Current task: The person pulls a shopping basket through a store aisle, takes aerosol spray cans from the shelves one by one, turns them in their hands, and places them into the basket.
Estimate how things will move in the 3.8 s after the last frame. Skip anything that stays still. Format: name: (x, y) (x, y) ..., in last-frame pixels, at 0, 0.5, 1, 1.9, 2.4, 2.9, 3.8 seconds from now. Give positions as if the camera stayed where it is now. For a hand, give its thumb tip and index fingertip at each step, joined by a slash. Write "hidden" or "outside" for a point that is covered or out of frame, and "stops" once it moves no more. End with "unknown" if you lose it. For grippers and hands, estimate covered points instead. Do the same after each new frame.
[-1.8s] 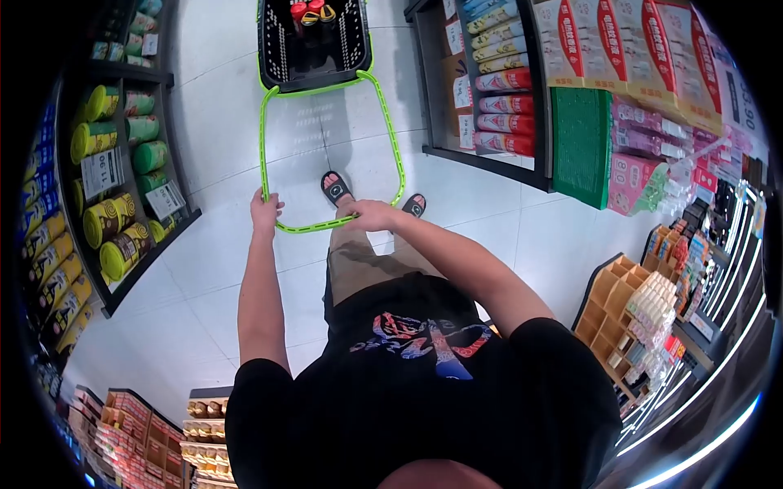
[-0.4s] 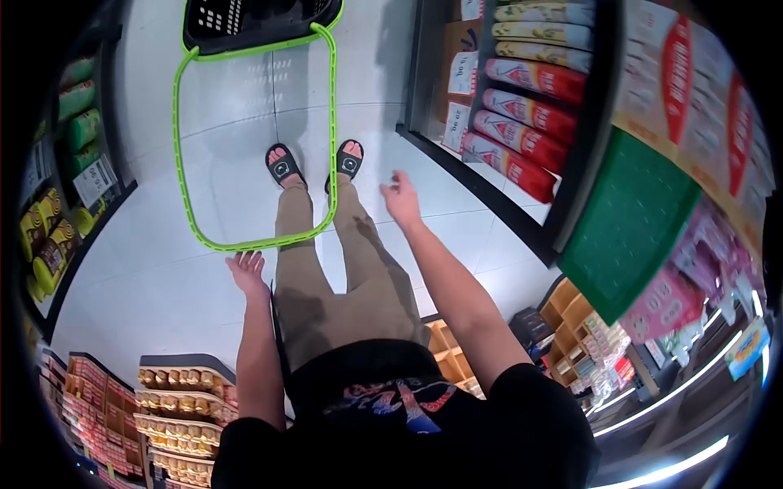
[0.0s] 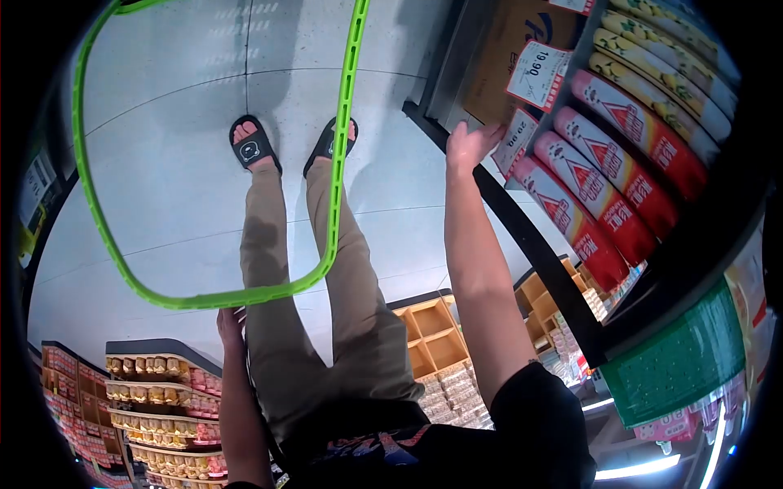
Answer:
left hand: (224, 299)/(234, 297) (230, 297)/(234, 285) (223, 281)/(232, 278) (233, 291)/(235, 286) (245, 297)/(247, 291) (254, 300)/(258, 298) outside
right hand: (466, 123)/(501, 119) (503, 101)/(535, 103) (505, 93)/(533, 95) (545, 224)/(563, 231) (582, 214)/(571, 221) (585, 211)/(574, 223) unknown

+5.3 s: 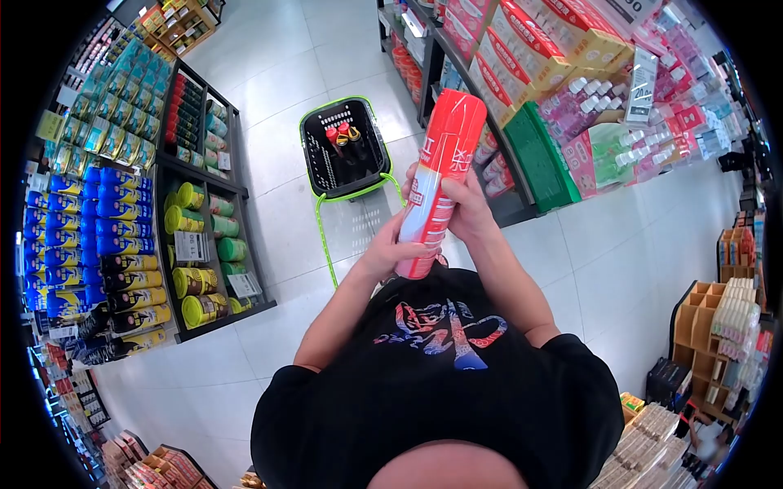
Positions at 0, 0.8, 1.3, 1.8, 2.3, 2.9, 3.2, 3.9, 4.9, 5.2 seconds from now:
red and white aerosol spray can: (439, 183) (468, 179) (459, 187) (456, 187) (404, 196) (340, 181) (324, 126) (325, 141) stops
left hand: (428, 251)/(434, 213) (456, 243)/(429, 206) (456, 260)/(448, 222) (459, 245)/(433, 217) (420, 244)/(394, 224) (351, 208)/(328, 188) (331, 183)/(315, 180) (386, 200)/(379, 203) (393, 207)/(389, 209) (389, 226)/(384, 227)
right hand: (444, 180)/(423, 152) (476, 186)/(449, 149) (476, 197)/(436, 159) (453, 203)/(442, 169) (403, 213)/(388, 183) (331, 194)/(321, 166) (322, 130)/(325, 114) (321, 146)/(326, 135) (332, 145)/(336, 134) (366, 144)/(368, 134)

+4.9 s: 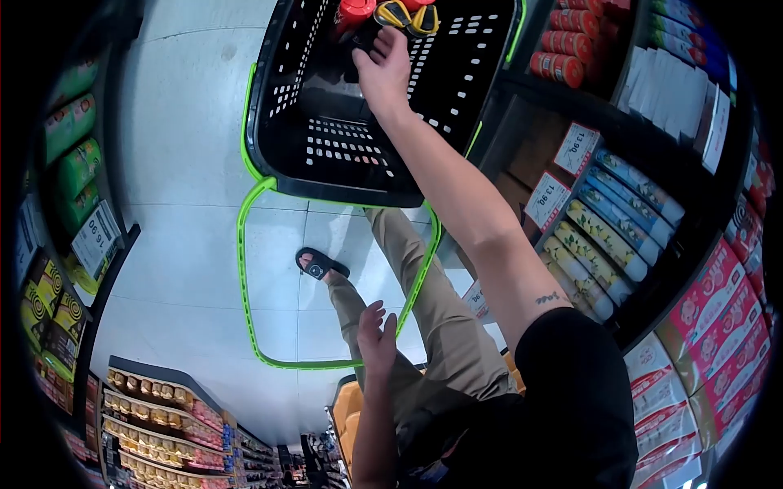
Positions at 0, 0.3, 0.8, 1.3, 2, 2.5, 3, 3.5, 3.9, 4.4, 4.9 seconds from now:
red and white aerosol spray can: (521, 348) (521, 348) (521, 348) (521, 342) (502, 381) outside outside outside outside outside outside
left hand: (391, 317)/(381, 304) (372, 354)/(361, 339) (338, 399)/(329, 383) (377, 414)/(369, 398) (394, 447)/(385, 430) outside outside outside outside outside outside
right hand: (354, 52)/(384, 28) (451, 204)/(477, 181) (455, 327)/(467, 319) (520, 337)/(525, 335) (492, 372)/(505, 359) outside outside outside outside outside outside

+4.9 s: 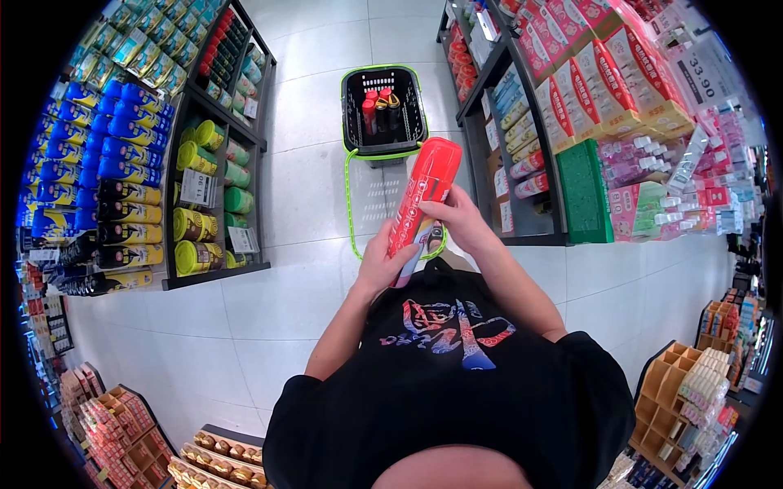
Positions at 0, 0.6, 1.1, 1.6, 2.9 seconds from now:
red and white aerosol spray can: (422, 208) (434, 213) (407, 128) (372, 103) (360, 112)
left hand: (414, 245)/(407, 223) (419, 259)/(403, 223) (391, 171)/(372, 152) (418, 210)/(408, 213) (428, 206)/(422, 209)
right hand: (424, 205)/(419, 182) (453, 226)/(442, 178) (417, 140)/(419, 110) (369, 109)/(375, 97) (382, 125)/(385, 116)

